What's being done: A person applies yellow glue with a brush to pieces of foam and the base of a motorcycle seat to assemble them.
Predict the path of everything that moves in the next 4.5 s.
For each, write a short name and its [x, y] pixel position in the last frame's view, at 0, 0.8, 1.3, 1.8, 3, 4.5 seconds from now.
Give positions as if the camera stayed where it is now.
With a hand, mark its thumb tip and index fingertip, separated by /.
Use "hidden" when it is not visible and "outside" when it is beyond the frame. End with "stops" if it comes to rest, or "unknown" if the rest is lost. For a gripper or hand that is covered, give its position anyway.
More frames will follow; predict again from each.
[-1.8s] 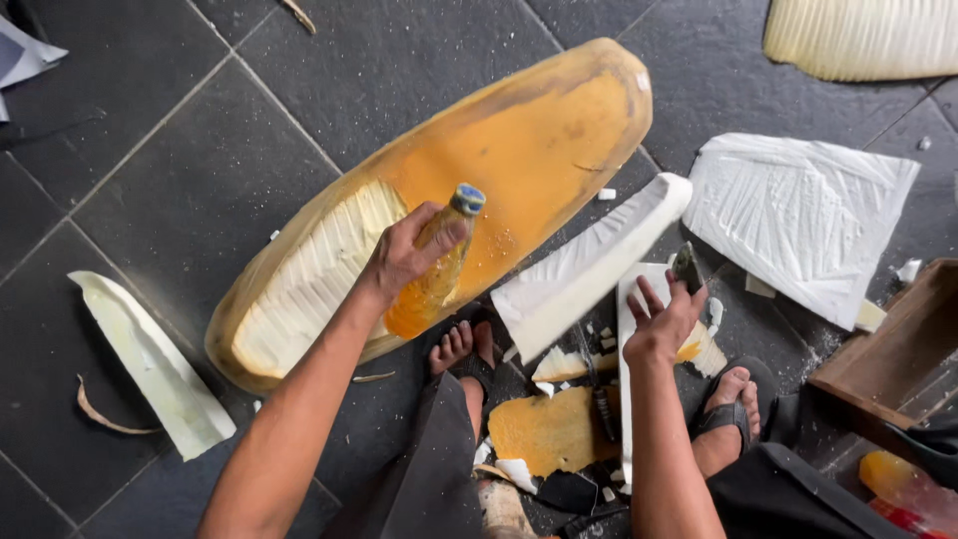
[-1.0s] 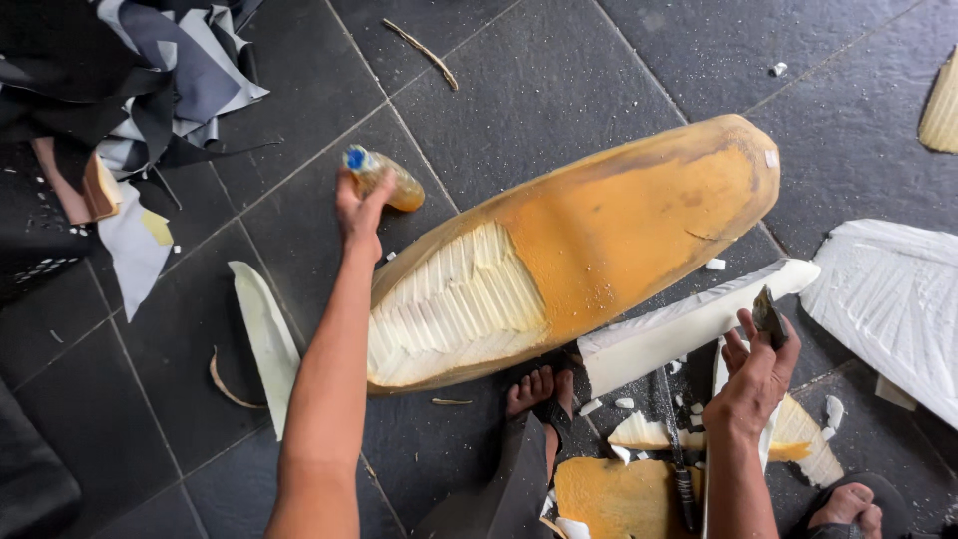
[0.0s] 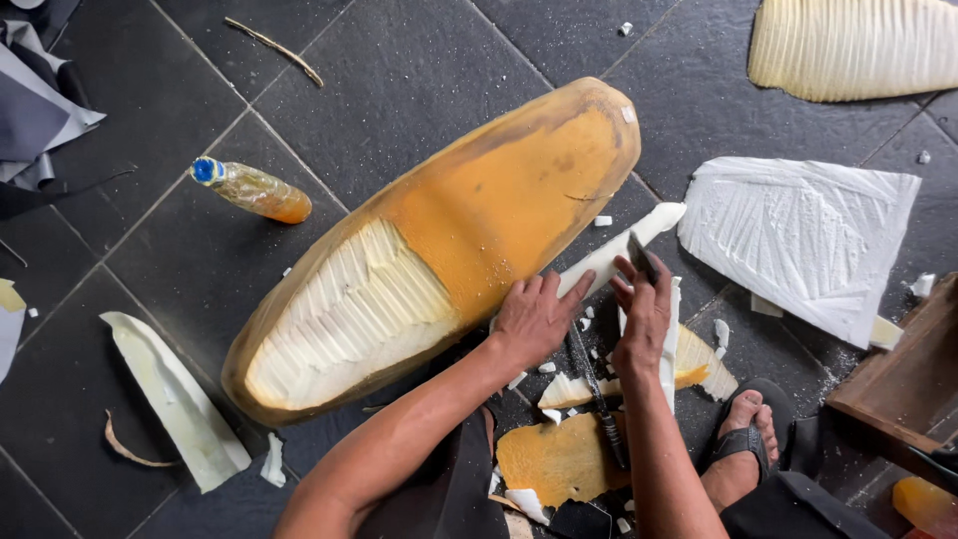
plastic bottle of yellow glue: [256, 192] [256, 192] [256, 192] [246, 196] outside [222, 230]
small black glue brush: [641, 259] [490, 347] [529, 329] [499, 336] [617, 506] [570, 334]
long white foam strip with notches: [591, 269] [493, 171] [484, 169] [490, 176] stops
left hand: [575, 317]/[590, 280] [449, 213]/[452, 182] [421, 223]/[426, 196] [252, 188]/[213, 196] outside/[483, 532] [235, 241]/[204, 224]
right hand: [647, 280]/[648, 257] [514, 352]/[495, 340] [544, 354]/[527, 341] [524, 352]/[514, 318] outside/[588, 517] [586, 359]/[566, 365]

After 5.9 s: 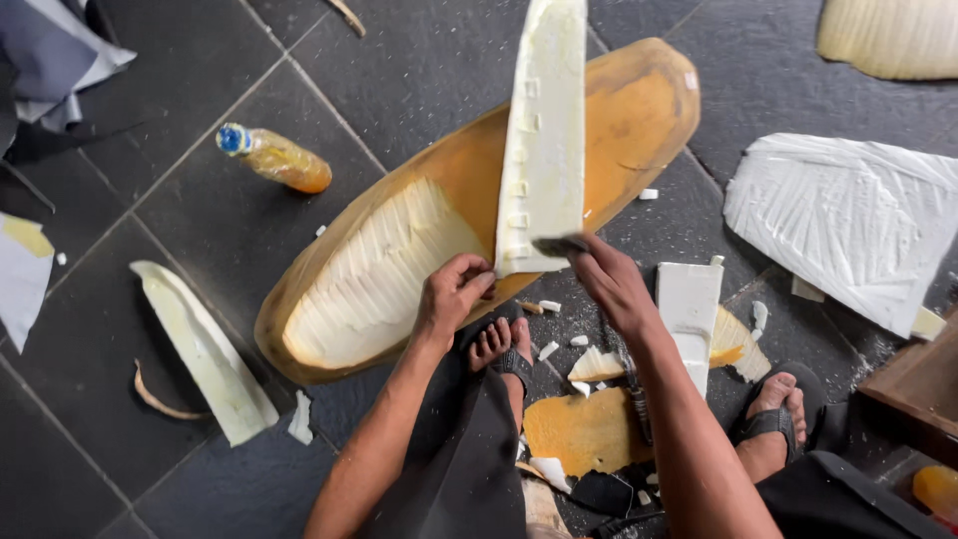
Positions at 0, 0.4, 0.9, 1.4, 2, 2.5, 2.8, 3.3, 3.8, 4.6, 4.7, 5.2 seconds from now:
small black glue brush: [561, 246] [542, 223] [610, 244] [517, 213] [604, 88] [615, 52] [547, 239] [510, 301] [657, 273] [716, 262] [722, 261] [647, 313]
long white foam strip with notches: [545, 135] [548, 135] [556, 133] [540, 138] [538, 186] [527, 190] [540, 203] [551, 210] [433, 312] [143, 481] [169, 467] [154, 452]
left hand: [492, 281]/[493, 275] [496, 281]/[494, 276] [490, 283]/[488, 283] [474, 284]/[477, 281] [444, 287]/[445, 285] [419, 279]/[424, 279] [423, 284]/[426, 283] [426, 286]/[430, 285] [267, 400]/[278, 400] outside outside [186, 517]/[140, 516]
right hand: [564, 261]/[549, 264] [562, 231]/[552, 208] [599, 280]/[578, 264] [523, 208]/[524, 219] [608, 124]/[596, 125] [627, 75]/[614, 65] [569, 237]/[562, 231] [530, 332]/[509, 309] [658, 300]/[652, 280] [700, 292]/[690, 302] [722, 300]/[713, 319] [649, 340]/[644, 336]

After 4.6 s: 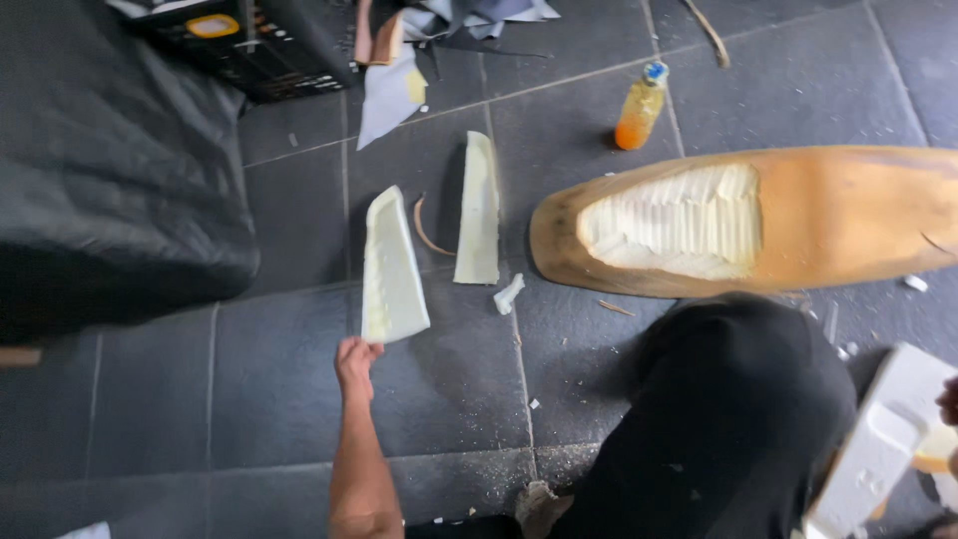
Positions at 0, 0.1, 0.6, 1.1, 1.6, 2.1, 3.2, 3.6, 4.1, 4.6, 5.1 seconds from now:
plastic bottle of yellow glue: [641, 109] [641, 109] [641, 109] [650, 92] [822, 206] [712, 209] [733, 189] [680, 210] [683, 193] stops
small black glue brush: outside outside [933, 333] [925, 334] [883, 322] [840, 304] [853, 288] [883, 319] [789, 272] [784, 245] [849, 266]
long white foam strip with notches: [391, 269] [399, 276] [441, 248] stops
orange foam motorcycle seat: [766, 222] [766, 222] [766, 222] [766, 222] [766, 222] [766, 222] [766, 222] [785, 218] [770, 207] [774, 209] [765, 211]
left hand: [367, 347]/[365, 347] [383, 359]/[382, 357] [453, 290]/[437, 268] [690, 82]/[636, 75] [898, 262]/[866, 210] [765, 283]/[777, 241] [815, 256]/[784, 211] [757, 199]/[713, 199] [766, 164]/[718, 182] [763, 167]/[720, 186] [771, 164]/[724, 184]
right hand: [947, 381]/[923, 389] outside/[954, 406] [925, 354]/[915, 353] [913, 352]/[906, 339] [876, 341]/[862, 333] [837, 320]/[812, 319] [869, 304]/[841, 296] [882, 333]/[863, 331] [793, 283]/[777, 276] [782, 269]/[778, 250] [858, 273]/[830, 278]

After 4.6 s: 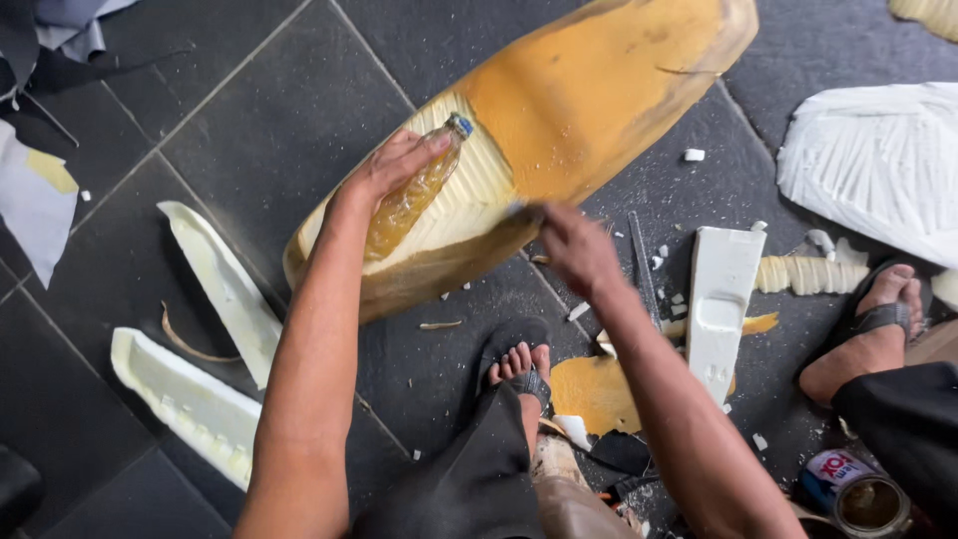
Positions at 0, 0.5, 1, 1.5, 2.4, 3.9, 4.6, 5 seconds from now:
plastic bottle of yellow glue: [409, 192] [414, 192] [415, 187] [419, 183] [447, 195] [432, 194] [405, 224] [397, 218]
small black glue brush: [528, 216] [593, 223] [616, 135] [570, 238] [571, 238] [547, 189] [512, 221] [494, 270]
left hand: [450, 148]/[437, 165] [453, 144]/[438, 164] [458, 145]/[442, 161] [463, 141]/[446, 156] [499, 213]/[454, 201] [485, 206]/[459, 203] [461, 231]/[440, 218] [451, 213]/[433, 209]
right hand: [538, 247]/[527, 224] [603, 233]/[584, 242] [602, 175]/[592, 160] [597, 234]/[589, 221] [600, 242]/[573, 241] [567, 191]/[562, 210] [540, 220]/[531, 241] [510, 276]/[510, 267]

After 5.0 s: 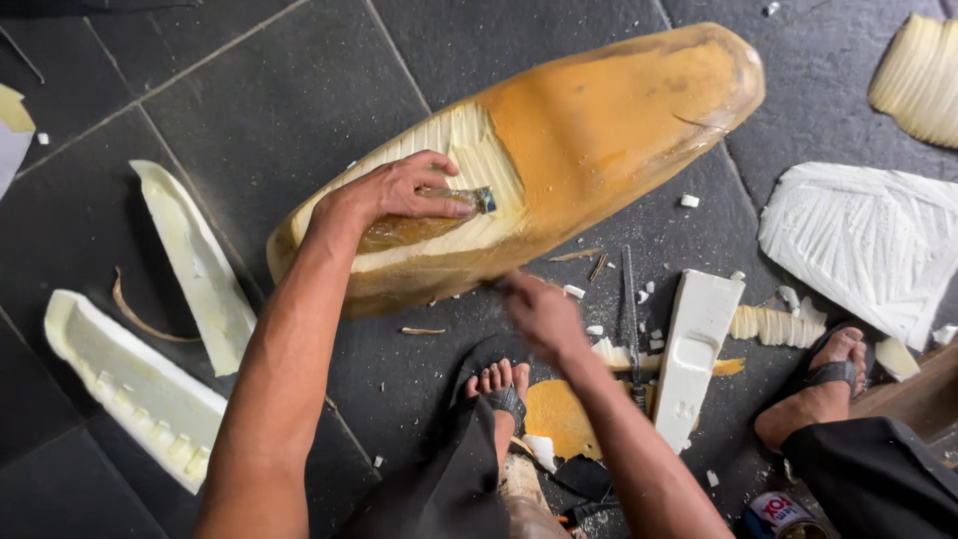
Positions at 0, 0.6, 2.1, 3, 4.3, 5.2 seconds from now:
plastic bottle of yellow glue: [419, 219] [422, 210] [452, 255] [448, 262] [437, 255] [621, 256]
small black glue brush: [498, 283] [510, 300] [738, 164] [686, 192] [767, 162] [625, 344]
orange foam motorcycle seat: [516, 172] [523, 166] [563, 173] [532, 180] [562, 201] [610, 153]
left hand: [471, 221]/[447, 212] [469, 212]/[449, 204] [500, 265]/[478, 253] [492, 255]/[470, 245] [472, 244]/[459, 232] [676, 282]/[645, 255]
right hand: [514, 292]/[514, 283] [529, 310]/[520, 290] [717, 198]/[702, 182] [688, 215]/[688, 216] [786, 188]/[769, 176] [624, 362]/[636, 363]

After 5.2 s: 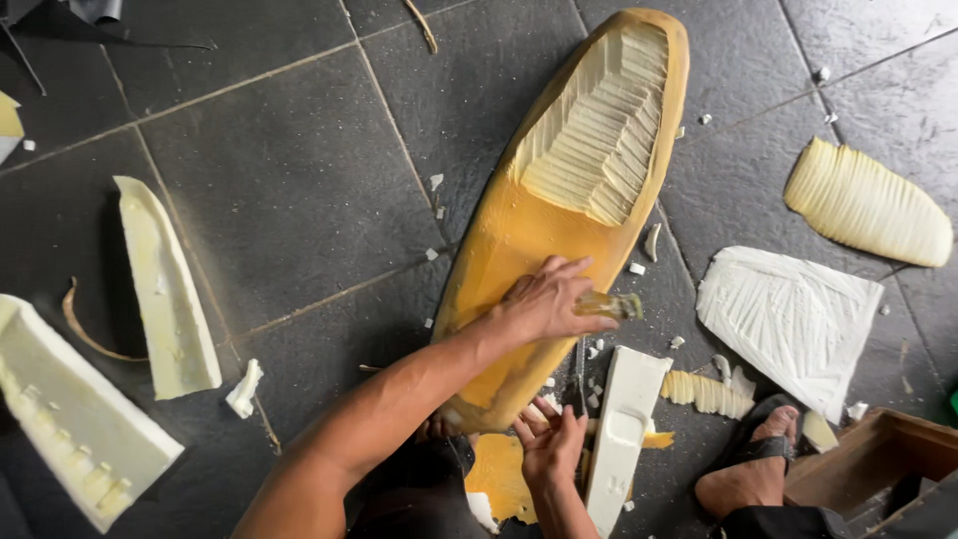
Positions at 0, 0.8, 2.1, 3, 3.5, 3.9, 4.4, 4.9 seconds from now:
plastic bottle of yellow glue: [569, 310] [396, 320] [422, 347] [437, 372] [441, 349] [438, 339] [404, 337] [416, 343]
small black glue brush: [575, 398] [560, 316] [520, 335] [574, 335] [522, 339] [539, 322] [534, 270] [508, 317]
orange foam motorcycle seat: [561, 222] [508, 224] [518, 230] [486, 239] [526, 221] [524, 223] [506, 221] [516, 219]
left hand: [613, 334]/[590, 311] [460, 346]/[428, 319] [456, 337]/[433, 325] [474, 382]/[453, 366] [488, 357]/[459, 334] [485, 341]/[455, 323] [445, 319]/[426, 312] [455, 346]/[431, 334]
right hand: [573, 415]/[584, 417] [557, 346]/[549, 342] [527, 344]/[522, 357] [578, 360]/[585, 371] [529, 360]/[514, 347] [550, 341]/[526, 348] [543, 292]/[533, 284] [512, 342]/[500, 354]

